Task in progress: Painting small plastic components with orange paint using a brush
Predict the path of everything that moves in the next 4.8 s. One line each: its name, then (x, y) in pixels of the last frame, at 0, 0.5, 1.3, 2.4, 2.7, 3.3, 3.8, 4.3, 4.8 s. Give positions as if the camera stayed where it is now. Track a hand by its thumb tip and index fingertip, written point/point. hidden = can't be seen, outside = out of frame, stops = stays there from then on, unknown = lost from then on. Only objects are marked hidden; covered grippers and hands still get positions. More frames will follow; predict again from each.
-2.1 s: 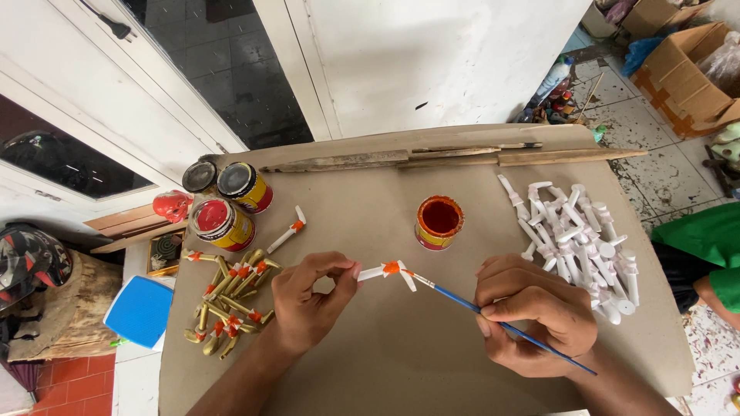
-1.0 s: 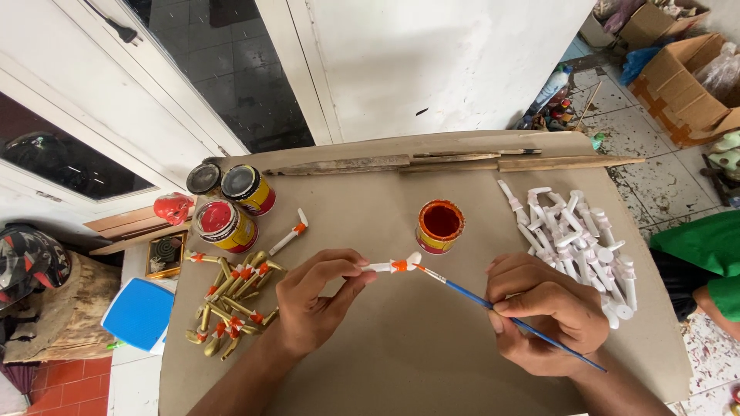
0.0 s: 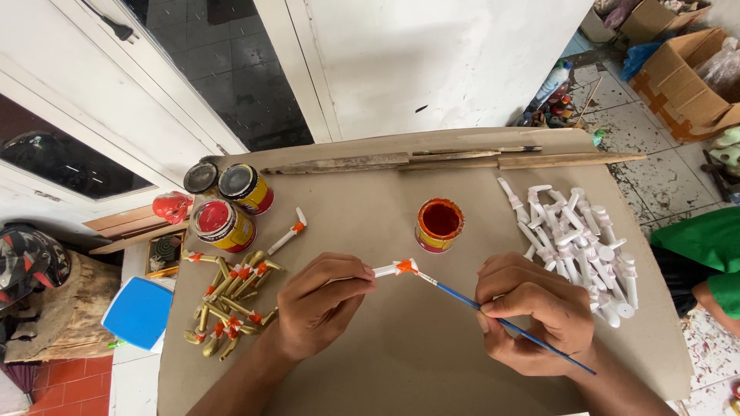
blue-handled paintbrush: (502, 320) (501, 320) (502, 324) (495, 328) (496, 324) (499, 326) (548, 303) stops
white plastic leg piece with orange band: (395, 268) (395, 270) (395, 272) (395, 273) (396, 273) (395, 273) (392, 260) (377, 257) (344, 253)
left hand: (367, 285)/(373, 286) (368, 285)/(376, 288) (367, 287)/(376, 295) (371, 289)/(377, 297) (371, 292)/(377, 297) (370, 290)/(377, 297) (372, 285)/(367, 284) (353, 268)/(346, 265) (323, 261)/(321, 263)
right hand: (479, 308)/(494, 311) (478, 305)/(494, 310) (480, 310)/(494, 315) (469, 317)/(484, 321) (471, 311)/(487, 314) (474, 312)/(491, 318) (528, 298)/(543, 296) (531, 296)/(550, 296) (530, 291)/(548, 298)

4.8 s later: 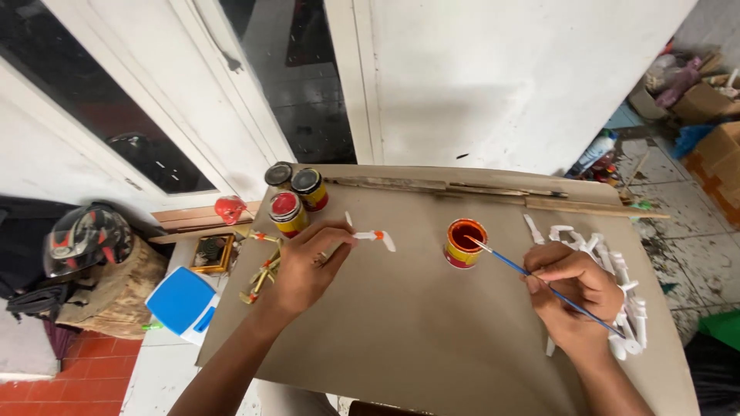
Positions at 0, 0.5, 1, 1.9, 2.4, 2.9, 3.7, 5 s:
blue-handled paintbrush: (545, 285) (538, 280) (539, 282) (538, 274) (539, 274) (537, 273) (537, 274) (567, 133)
white plastic leg piece with orange band: (372, 236) (352, 239) (341, 239) (329, 237) (339, 236) (340, 239) (346, 240) (292, 246)
left hand: (354, 242)/(353, 241) (349, 249)/(343, 251) (340, 232)/(340, 229) (327, 238)/(327, 226) (330, 234)/(331, 226) (334, 239)/(338, 226) (339, 242)/(339, 229) (483, 229)/(478, 220)
right hand: (529, 278)/(544, 283) (521, 274)/(533, 276) (521, 275)/(531, 275) (519, 269)/(532, 268) (518, 267)/(533, 268) (516, 267)/(531, 267) (518, 268)/(532, 268) (559, 132)/(561, 133)

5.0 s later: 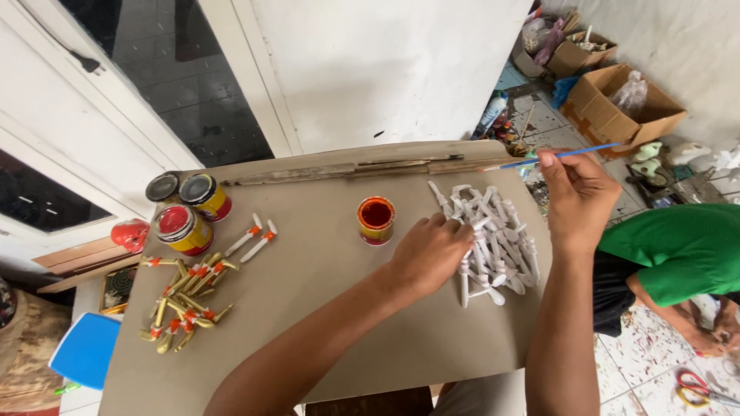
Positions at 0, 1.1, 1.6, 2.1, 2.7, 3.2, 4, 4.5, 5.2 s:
blue-handled paintbrush: (550, 156) (533, 158) (439, 187) (420, 215) (444, 227) (434, 246) (444, 229) (448, 231) (440, 239)
white plastic leg piece: hidden (449, 236) (368, 211) (383, 234) (408, 263) (397, 259) (405, 270) stops
left hand: (468, 245)/(464, 236) (439, 229)/(442, 213) (360, 214)/(354, 209) (376, 241)/(371, 232) (393, 278)/(403, 263) (391, 263)/(394, 245) (404, 276)/(409, 268) (408, 279)/(412, 283) (409, 278)/(417, 277)
right hand: (543, 155)/(544, 156) (534, 159)/(534, 164) (430, 189)/(420, 185) (407, 247)/(406, 214) (426, 252)/(430, 223) (414, 277)/(419, 243) (424, 266)/(431, 227) (426, 262)/(438, 227) (426, 260)/(428, 234)

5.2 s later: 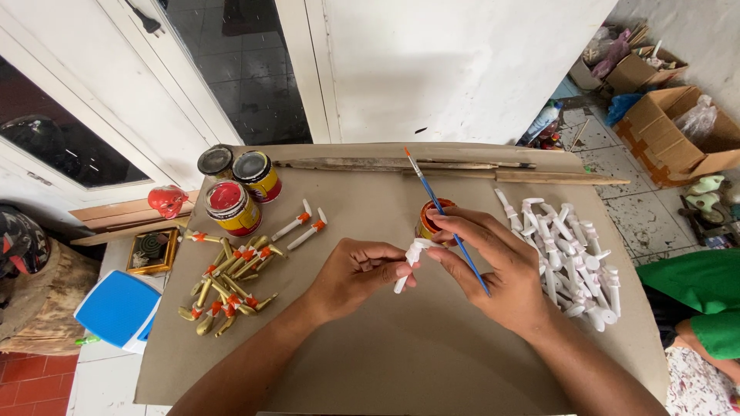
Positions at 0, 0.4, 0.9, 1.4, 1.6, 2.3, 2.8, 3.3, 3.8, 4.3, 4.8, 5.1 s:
blue-handled paintbrush: (447, 222) (520, 205) (478, 203) (465, 210) (460, 212) (496, 195) (490, 195) (492, 196) (516, 192) (498, 191) (503, 193) (507, 192)
white plastic leg piece: (410, 260) (402, 245) (402, 236) (403, 239) (403, 237) stops
left hand: (409, 268)/(416, 265) (405, 256)/(405, 256) (403, 246)/(406, 244) stops
right hand: (430, 247)/(434, 218) (512, 206)/(502, 197) (466, 195)/(468, 206) (450, 207)/(456, 211) (445, 211)/(455, 211) (487, 188)/(486, 200) (487, 187)/(483, 170) (492, 186)/(483, 177) (508, 184)/(501, 195) (494, 182)/(486, 189) (497, 185)/(483, 191) (506, 184)/(493, 196)

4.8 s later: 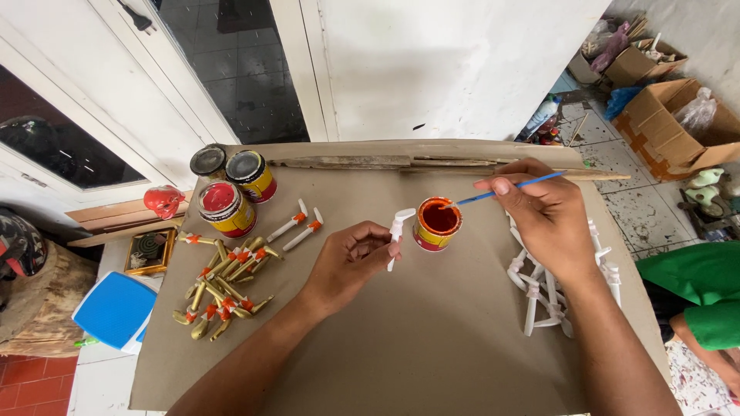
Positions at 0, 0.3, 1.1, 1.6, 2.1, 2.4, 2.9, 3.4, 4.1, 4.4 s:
blue-handled paintbrush: (502, 191) (506, 189) (514, 237) (509, 253) (508, 261) (506, 262) (508, 262) (511, 262) (507, 232) (498, 229)
left hand: (399, 244)/(401, 244) (399, 245)/(401, 244) (397, 249)/(396, 243) (402, 261)/(397, 250) (403, 264)/(396, 253) (402, 264)/(396, 254) (398, 256)/(394, 250) (405, 261)/(398, 249) (397, 252)/(390, 246) (397, 253)/(390, 244)
right hand: (496, 182)/(482, 189) (505, 181)/(491, 193) (483, 247)/(494, 237) (478, 261)/(493, 251) (474, 266)/(490, 256) (474, 266)/(489, 258) (475, 265)/(491, 257) (476, 263)/(492, 257) (482, 222)/(494, 230) (469, 218)/(479, 223)

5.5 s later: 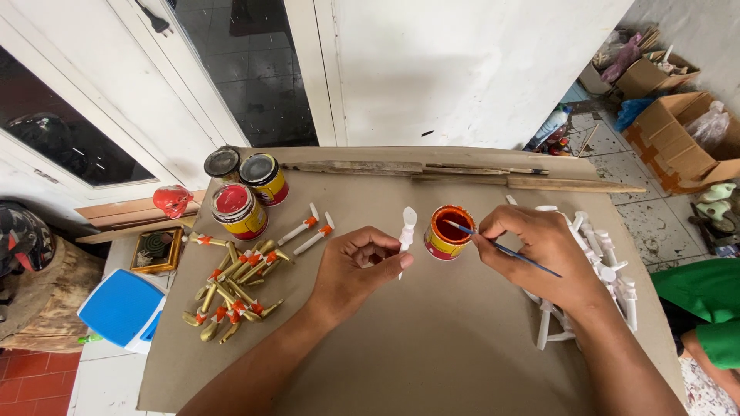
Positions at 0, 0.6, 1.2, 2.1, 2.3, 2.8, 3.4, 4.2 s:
blue-handled paintbrush: (502, 247) (535, 251) (521, 273) (517, 274) (518, 272) (518, 275) (520, 271) (522, 270)
left hand: (410, 261)/(403, 252) (410, 258)/(405, 252) (416, 272)/(409, 263) stops
right hand: (477, 239)/(486, 244) (504, 253)/(522, 248) (489, 279)/(501, 271) (485, 277)/(498, 272) (487, 274)/(500, 269) (485, 278)/(500, 273) (487, 270)/(502, 266) (489, 267)/(503, 265)

